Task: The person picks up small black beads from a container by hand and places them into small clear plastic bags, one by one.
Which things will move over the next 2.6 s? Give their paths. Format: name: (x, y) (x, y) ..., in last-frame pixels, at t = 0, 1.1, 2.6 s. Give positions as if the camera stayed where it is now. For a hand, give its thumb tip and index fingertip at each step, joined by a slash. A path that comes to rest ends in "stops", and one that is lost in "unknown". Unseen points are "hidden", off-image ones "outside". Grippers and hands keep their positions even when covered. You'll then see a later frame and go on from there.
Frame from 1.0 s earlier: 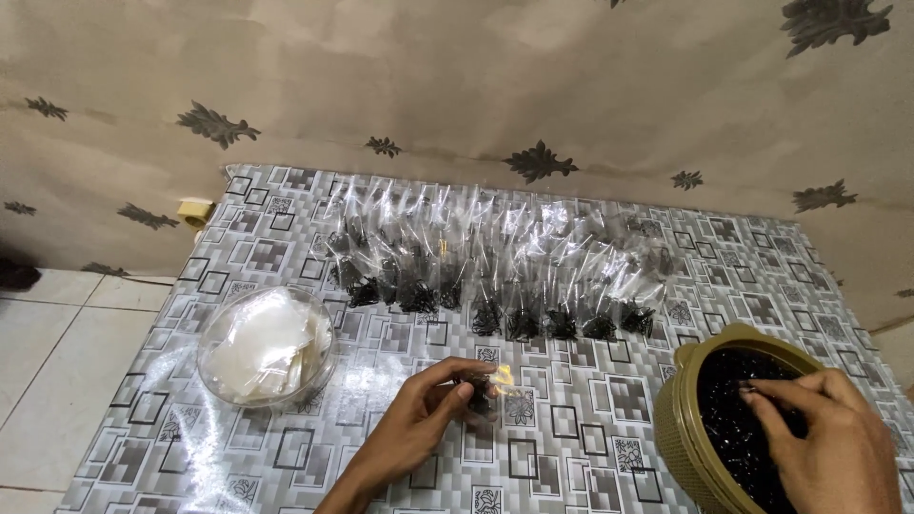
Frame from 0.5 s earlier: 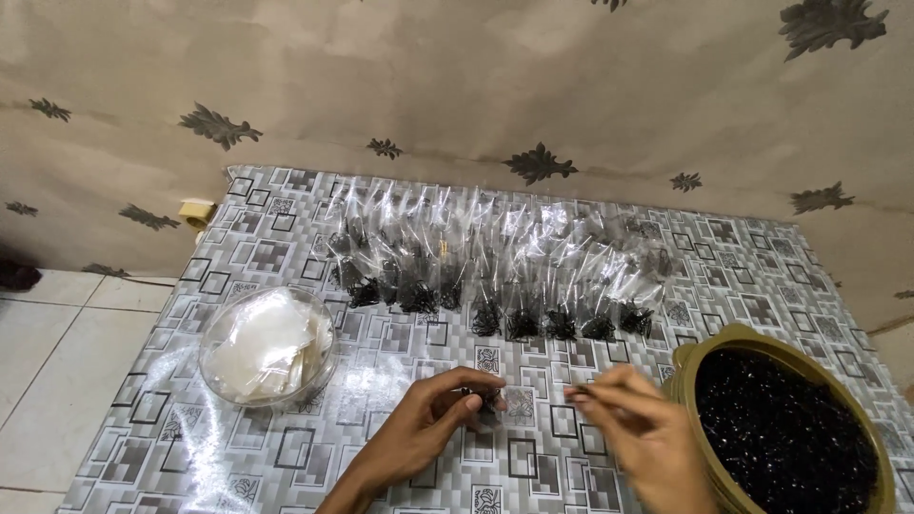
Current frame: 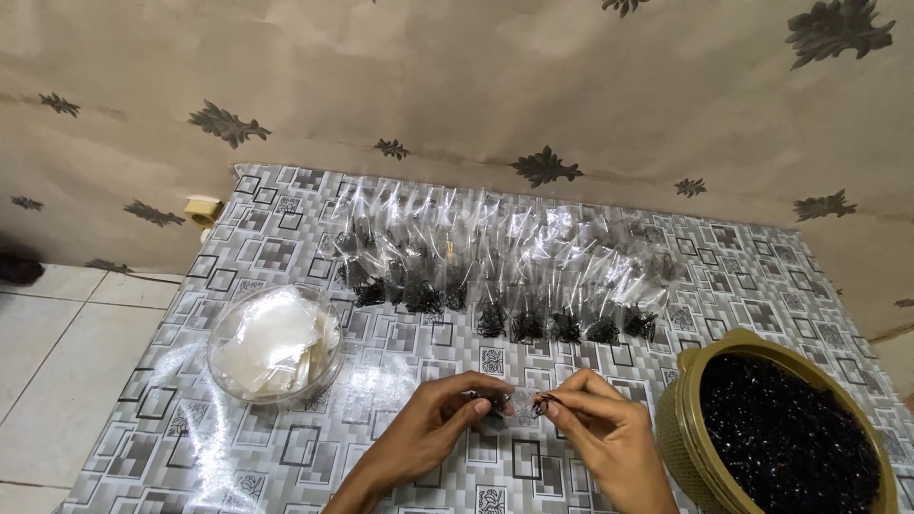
small clear plastic bag with black beads: (497, 405) (488, 388) (493, 405)
left hand: (492, 402)/(515, 389) (473, 378)/(495, 364) (502, 424)/(513, 390)
right hand: (545, 411)/(532, 395) (522, 430)/(516, 424) (542, 404)/(498, 416)

